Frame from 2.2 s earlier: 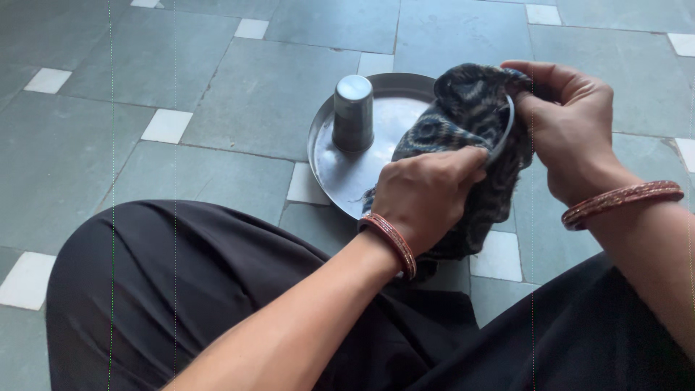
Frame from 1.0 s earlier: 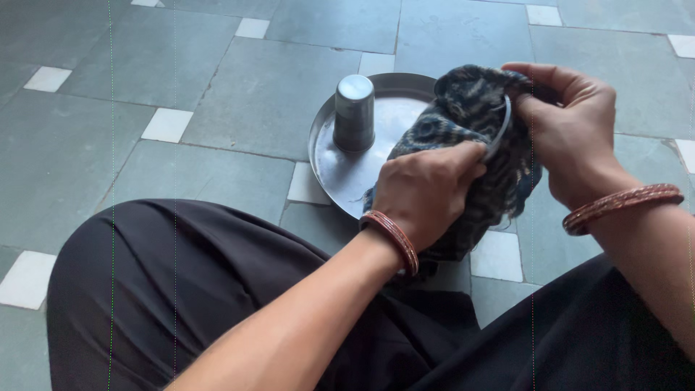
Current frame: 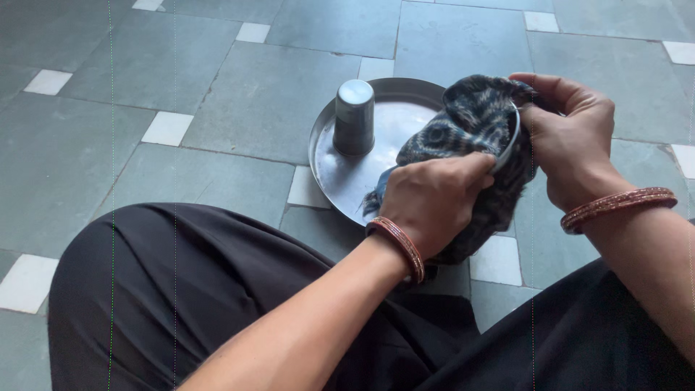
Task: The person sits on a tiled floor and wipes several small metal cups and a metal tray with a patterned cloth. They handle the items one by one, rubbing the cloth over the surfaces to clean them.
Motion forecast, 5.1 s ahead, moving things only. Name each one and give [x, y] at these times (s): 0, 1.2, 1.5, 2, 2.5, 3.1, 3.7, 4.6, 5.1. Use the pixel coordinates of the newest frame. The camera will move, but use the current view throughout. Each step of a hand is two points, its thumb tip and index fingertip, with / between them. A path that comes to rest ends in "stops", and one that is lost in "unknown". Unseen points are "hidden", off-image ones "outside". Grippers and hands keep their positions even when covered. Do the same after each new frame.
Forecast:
dark patterned cloth: [469, 133] [464, 130] [464, 175] [468, 130] [470, 171] [472, 146] [457, 192] [475, 129] [429, 96]
small steel bowl: [502, 141] [493, 131] [463, 115] hidden hidden [507, 150] [503, 141] [498, 125] [516, 130]
left hand: [490, 175]/[489, 166] [483, 166]/[482, 154] [456, 147]/[457, 136] [476, 163]/[479, 152] [460, 155]/[463, 141] [495, 187]/[491, 184] [439, 141]/[442, 130] [472, 160]/[482, 151] [442, 125]/[445, 110]
right hand: [515, 101]/[508, 81] [509, 99]/[501, 86] [483, 116]/[476, 102] [509, 106]/[503, 90] [487, 121]/[479, 108] [514, 116]/[510, 101] [465, 140]/[456, 122] [516, 99]/[509, 86] [468, 129]/[461, 111]

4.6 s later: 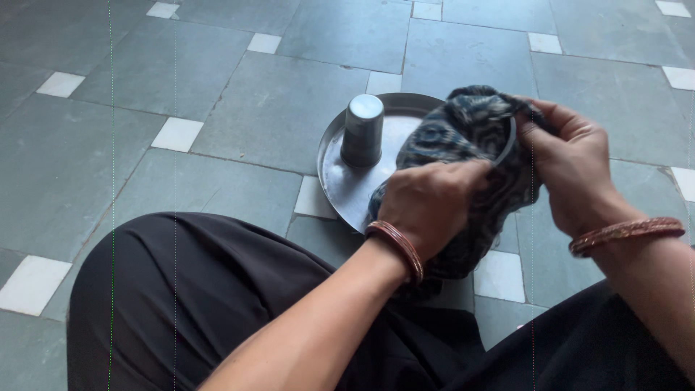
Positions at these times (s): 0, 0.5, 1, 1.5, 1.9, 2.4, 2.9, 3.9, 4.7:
dark patterned cloth: [478, 147] [434, 114] [488, 145] [421, 111] [456, 114] [484, 161] [465, 198] [464, 204] [486, 175]
small steel bowl: [500, 143] [517, 148] [536, 154] [517, 148] [502, 143] [484, 138] hidden hidden [487, 134]
left hand: [475, 177]/[485, 168] [446, 142]/[450, 128] [503, 196]/[514, 186] [432, 142]/[445, 123] [459, 148]/[466, 136] [467, 162]/[477, 150] [443, 146]/[451, 127] [440, 139]/[445, 121] [470, 163]/[476, 153]
right hand: [517, 119]/[510, 106] [471, 146]/[464, 129] [540, 109]/[537, 92] [460, 153]/[454, 137] [501, 125]/[498, 108] [514, 119]/[508, 102] [471, 136]/[467, 116] [465, 145]/[456, 127] [512, 114]/[504, 101]

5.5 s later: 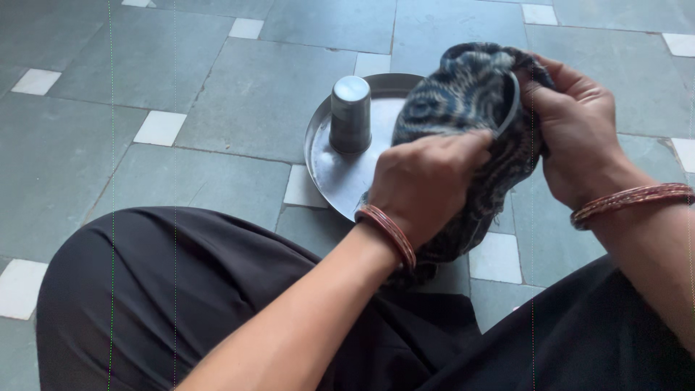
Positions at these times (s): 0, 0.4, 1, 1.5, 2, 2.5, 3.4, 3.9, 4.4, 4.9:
dark patterned cloth: [478, 119] [477, 125] [465, 185] [488, 124] [479, 163] [541, 65] hidden hidden hidden hidden
small steel bowl: [500, 106] [508, 117] [519, 119] [528, 121] [462, 93] outside hidden hidden hidden hidden
left hand: [485, 153]/[487, 136] [483, 162]/[489, 148] [438, 119]/[440, 104] [500, 172]/[507, 159] [459, 124]/[458, 109] outside unknown
right hand: [519, 76]/[512, 63] [525, 76]/[515, 64] [459, 116]/[451, 95] [533, 71]/[528, 54] [490, 81]/[482, 63] outside unknown

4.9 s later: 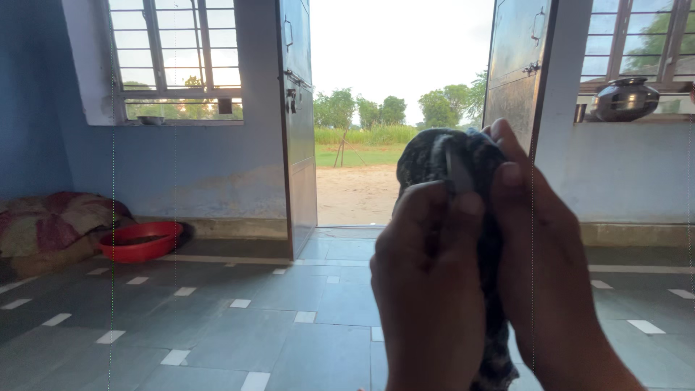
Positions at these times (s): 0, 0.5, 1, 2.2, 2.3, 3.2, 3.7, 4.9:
dark patterned cloth: [489, 250] [467, 306] [505, 321] [430, 316] [431, 319] [483, 320] [469, 300] [405, 312]
small steel bowl: [456, 176] [462, 201] [467, 221] [410, 188] [411, 189] [452, 231] [423, 257] [351, 244]
left hand: [469, 200]/[476, 203] [440, 205]/[450, 207] [430, 194]/[456, 195] [381, 186]/[428, 204] [382, 183]/[428, 200] [398, 214]/[429, 235] [440, 234]/[439, 251] [378, 221]/[377, 240]
right hand: [512, 165]/[495, 135] [464, 180]/[461, 141] [517, 186]/[478, 205] [398, 239]/[384, 225] [397, 245]/[387, 212] [526, 179]/[490, 213] [486, 182]/[456, 188] [428, 270]/[426, 275]

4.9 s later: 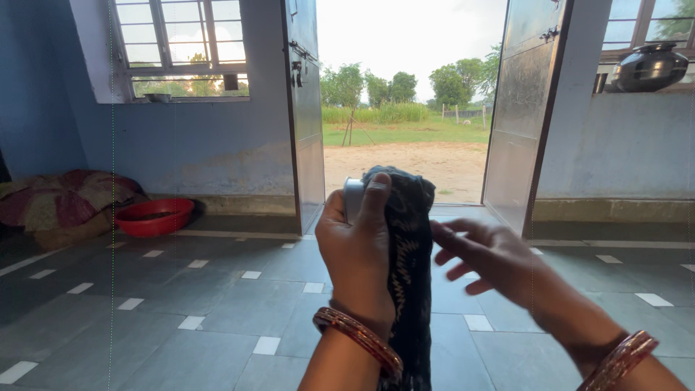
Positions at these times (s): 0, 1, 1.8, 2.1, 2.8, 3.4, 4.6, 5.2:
dark patterned cloth: [408, 266] [411, 259] [460, 273] [471, 263] [449, 218] [491, 266] [500, 299] [491, 272]
small steel bowl: [355, 200] [363, 195] [364, 196] [381, 203] [413, 139] [440, 141] [495, 163] [440, 165]
left hand: [383, 176]/[382, 197] [391, 177]/[383, 204] [410, 185]/[383, 210] [411, 190]/[389, 217] [433, 188]/[446, 152] [467, 198]/[480, 164] [445, 191]/[464, 152] [437, 171]/[381, 157]
right hand: [432, 230]/[431, 238] [426, 220]/[419, 240] [507, 167]/[487, 186] [538, 158]/[515, 164] [449, 180]/[438, 155] [508, 141]/[463, 144] [556, 123]/[508, 135] [507, 157]/[476, 165]

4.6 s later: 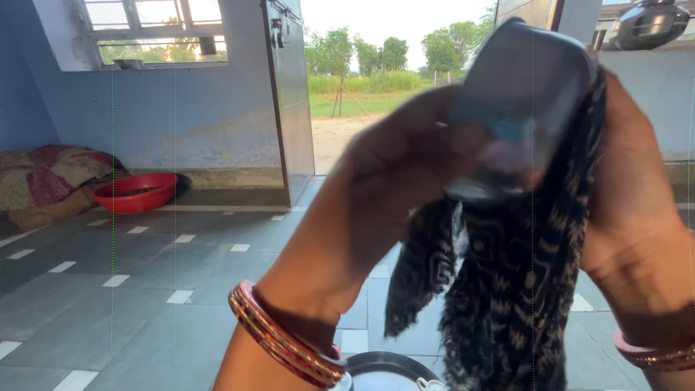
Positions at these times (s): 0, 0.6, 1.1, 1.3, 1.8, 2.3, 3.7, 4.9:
dark patterned cloth: [516, 266] [507, 236] [457, 273] [468, 272] [500, 272] [510, 246] [535, 232] [530, 263]
small steel bowl: [516, 109] [449, 116] [442, 89] [456, 82] [454, 91] [475, 82] [494, 131] [504, 73]
left hand: [459, 141]/[479, 96] [449, 117]/[380, 114] [419, 83]/[471, 131] [435, 86]/[488, 128] [469, 76]/[491, 77] [499, 73]/[483, 94] [446, 80]/[461, 125] [504, 137]/[523, 113]
right hand: [589, 59]/[529, 77] [530, 101]/[491, 115] [434, 174]/[410, 186] [447, 155]/[463, 217] [495, 121]/[493, 217] [531, 105]/[463, 150] [595, 54]/[524, 105] [546, 59]/[524, 78]

